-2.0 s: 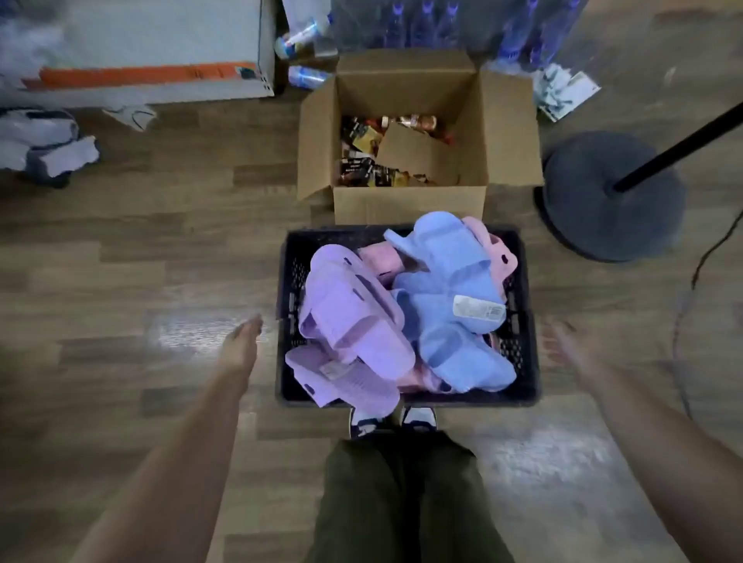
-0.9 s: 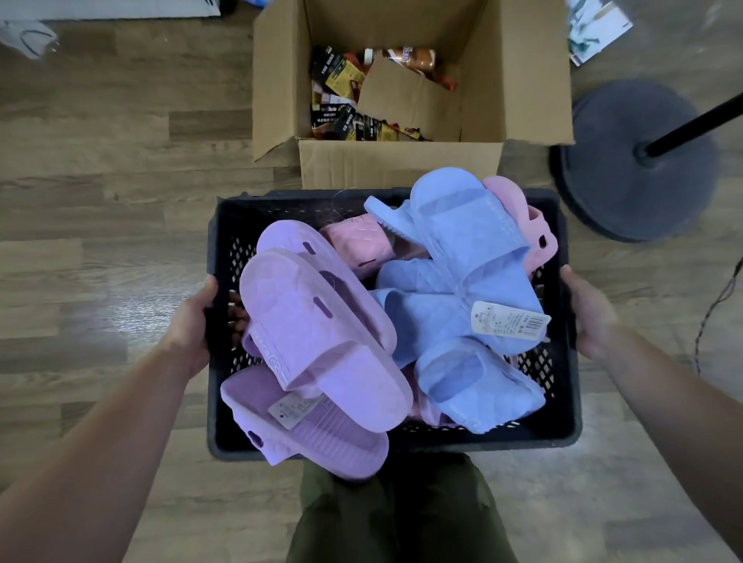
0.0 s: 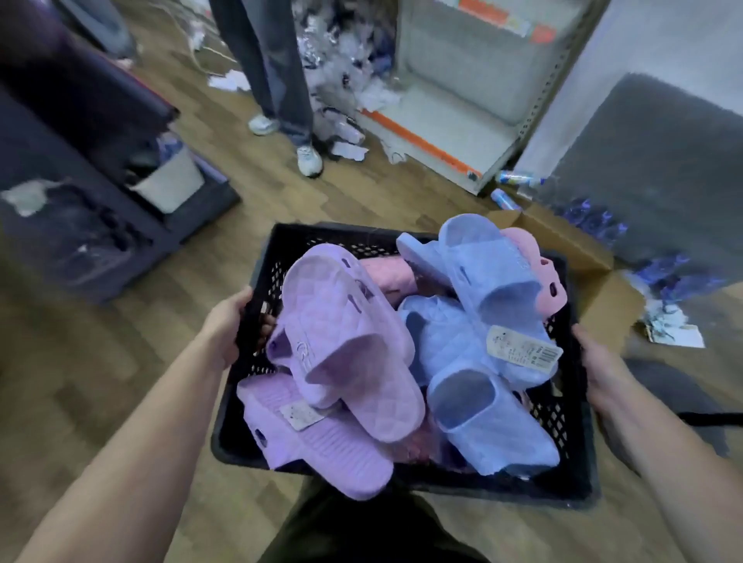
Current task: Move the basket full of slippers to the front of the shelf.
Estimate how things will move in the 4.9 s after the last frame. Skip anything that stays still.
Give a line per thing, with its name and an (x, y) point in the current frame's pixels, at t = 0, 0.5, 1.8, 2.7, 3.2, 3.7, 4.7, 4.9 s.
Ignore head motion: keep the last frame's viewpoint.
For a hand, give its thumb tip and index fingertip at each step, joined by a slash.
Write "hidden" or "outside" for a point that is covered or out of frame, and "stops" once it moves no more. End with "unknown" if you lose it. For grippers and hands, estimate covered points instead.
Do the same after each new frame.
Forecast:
black plastic basket: (409, 360) (164, 415) outside outside outside outside outside outside
pair of purple slippers: (351, 339) (67, 453) outside outside outside outside outside outside
pair of light blue slippers: (492, 351) (202, 350) outside outside outside outside outside outside
pair of purple slippers: (311, 427) outside outside outside outside outside outside outside
pair of light blue slippers: (430, 319) (122, 365) outside outside outside outside outside outside
left hand: (249, 288)/(267, 311) outside outside outside outside outside outside outside
right hand: (573, 325)/(551, 338) (279, 254)/(283, 282) outside outside unknown

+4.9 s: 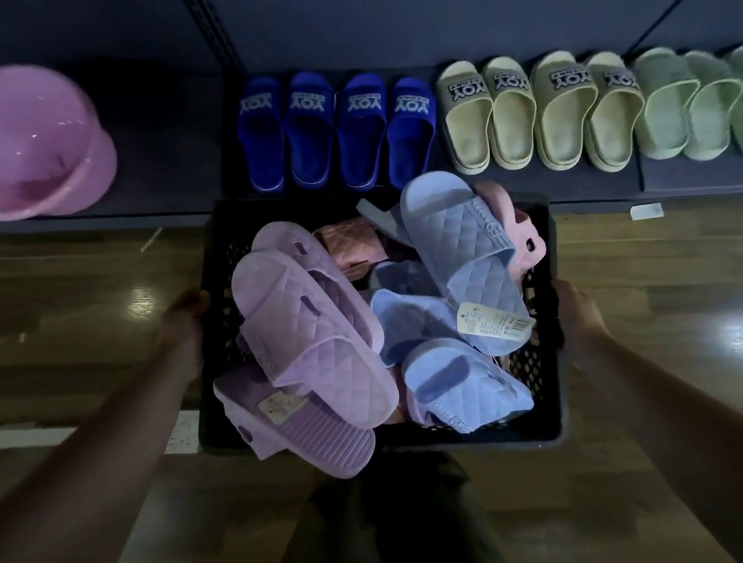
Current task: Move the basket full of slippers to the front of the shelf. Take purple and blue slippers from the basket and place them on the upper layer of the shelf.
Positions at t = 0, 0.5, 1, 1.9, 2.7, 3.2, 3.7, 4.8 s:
black plastic basket: (381, 325) (386, 303) stops
pair of purple slippers: (313, 325) (332, 297) (328, 289) (328, 289) (328, 289) (328, 289) (328, 289) (305, 299)
pair of light blue slippers: (467, 311) (461, 290) (459, 292) (459, 284) (476, 295) (466, 307) (474, 309) (462, 300)
pair of purple slippers: (293, 416) (309, 382) (299, 384) stops
pair of light blue slippers: (402, 300) (402, 281) (403, 247) stops
left hand: (211, 295)/(223, 291) (235, 282)/(248, 277) (213, 289)/(220, 279) (444, 356)/(439, 348) (452, 374)/(449, 372) (437, 329)/(436, 333) (439, 330)/(439, 334) (280, 281)/(260, 248)
right hand: (548, 283)/(533, 298) (536, 266)/(518, 282) (560, 276)/(541, 293) (465, 233)/(460, 253) (545, 236)/(540, 244) (506, 306)/(508, 318) (502, 300)/(501, 309) (490, 285)/(504, 274)

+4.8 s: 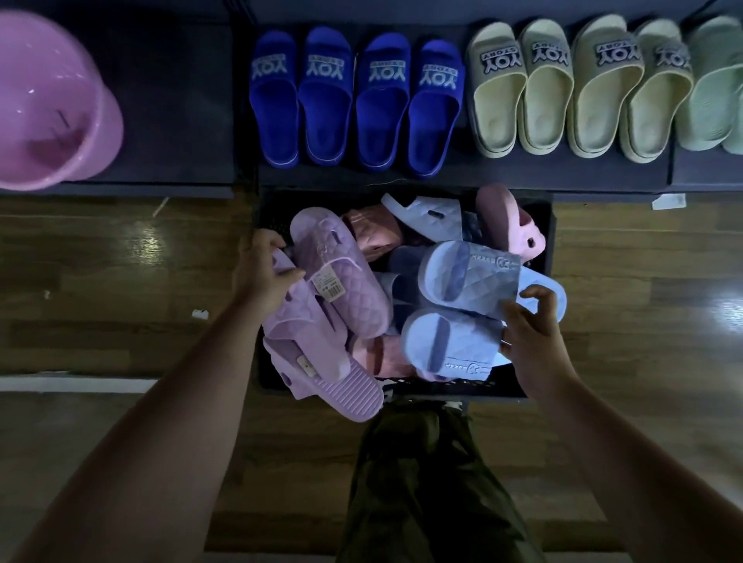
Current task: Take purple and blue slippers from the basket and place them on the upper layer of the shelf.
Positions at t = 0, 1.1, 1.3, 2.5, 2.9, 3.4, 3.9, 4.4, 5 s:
pair of purple slippers: (323, 296) (333, 332) (339, 378) hidden hidden hidden hidden hidden hidden
pair of light blue slippers: (474, 311) (598, 341) outside hidden hidden hidden hidden hidden hidden
left hand: (299, 277)/(280, 245) (297, 221)/(303, 242) unknown
right hand: (502, 302)/(517, 297) (721, 331)/(736, 338) unknown

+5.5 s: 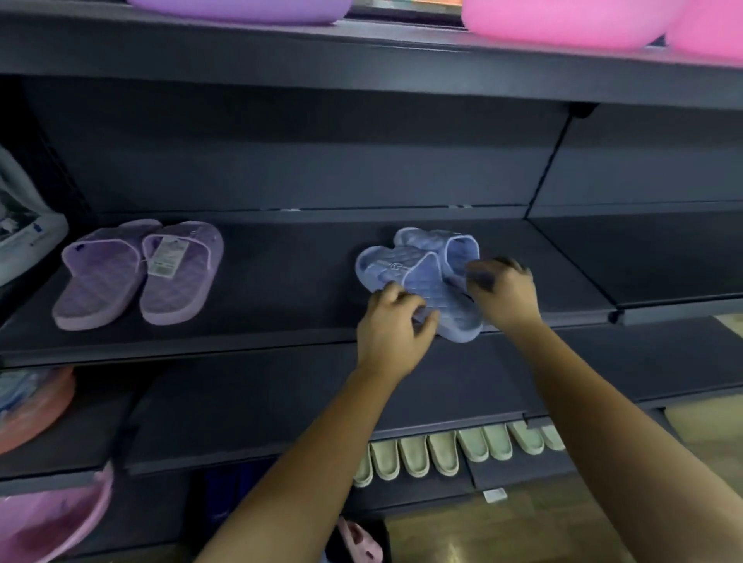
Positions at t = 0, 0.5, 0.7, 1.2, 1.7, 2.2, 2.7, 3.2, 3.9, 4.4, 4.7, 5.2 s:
pair of light blue slippers: (432, 279) (415, 272) (370, 266) (287, 267) stops
left hand: (436, 312)/(422, 313) (434, 327)/(406, 295) (374, 316)/(349, 283) (266, 315)/(251, 278) (237, 318)/(232, 292) (219, 528)/(228, 515) outside outside outside outside outside outside
right hand: (477, 279)/(469, 283) (451, 297)/(458, 284) (401, 302)/(404, 276) (300, 311)/(313, 282) (325, 310)/(335, 300) (338, 528)/(344, 546) outside outside outside outside outside outside

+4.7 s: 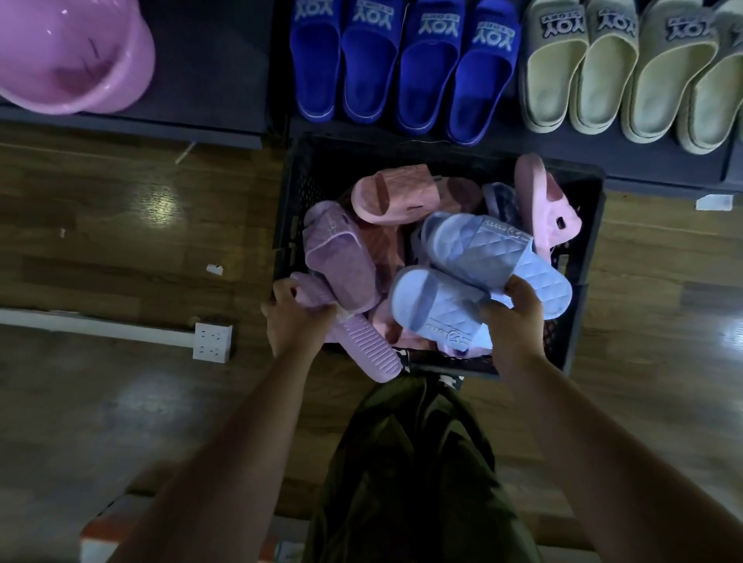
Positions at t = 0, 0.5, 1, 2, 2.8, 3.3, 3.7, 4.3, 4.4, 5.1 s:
pair of purple slippers: (342, 295) (352, 289) (342, 283) (581, 188) hidden hidden hidden hidden hidden hidden
pair of light blue slippers: (474, 286) (475, 283) (475, 280) outside hidden hidden hidden hidden hidden hidden
left hand: (334, 304)/(295, 281) (345, 286)/(325, 271) (352, 248)/(337, 205) outside unknown
right hand: (471, 302)/(479, 285) (475, 294)/(481, 295) (476, 293)/(481, 285) outside unknown

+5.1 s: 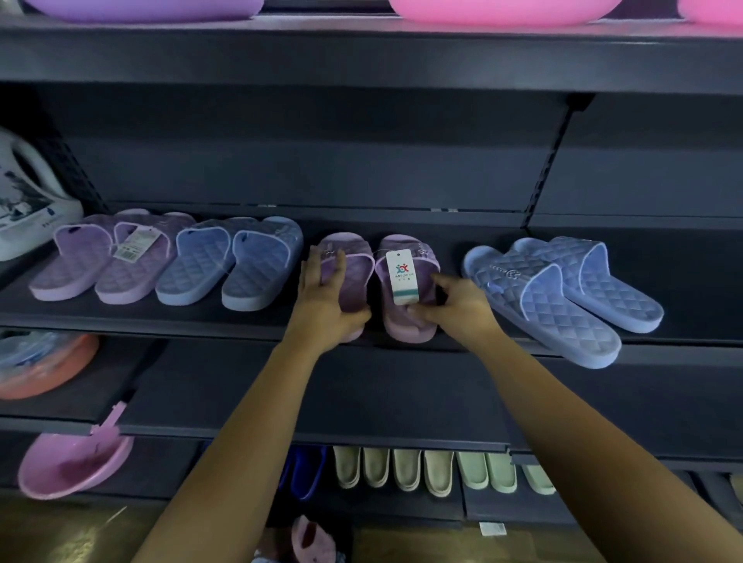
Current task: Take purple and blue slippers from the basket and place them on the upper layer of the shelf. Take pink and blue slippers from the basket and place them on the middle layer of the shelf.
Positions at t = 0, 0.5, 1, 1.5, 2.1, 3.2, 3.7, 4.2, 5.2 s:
pair of purple slippers: (376, 288) (354, 267) (354, 266) (354, 266) (354, 266) (354, 266) (354, 266) hidden hidden
pair of light blue slippers: (562, 296) (562, 296) (562, 296) (562, 292) (523, 284) (489, 265) (489, 265) hidden hidden
left hand: (369, 311)/(338, 248) (340, 280)/(310, 234) (391, 251)/(378, 225) (546, 297)/(526, 258) (506, 274)/(480, 246) (460, 295)/(451, 277) (330, 502)/(329, 490) (174, 542)/(176, 550) outside
right hand: (409, 313)/(423, 301) (379, 288)/(393, 274) (433, 254)/(431, 240) (626, 278)/(617, 295) (548, 297)/(559, 275) (538, 320)/(533, 312) (421, 501)/(419, 470) (281, 551)/(289, 550) outside

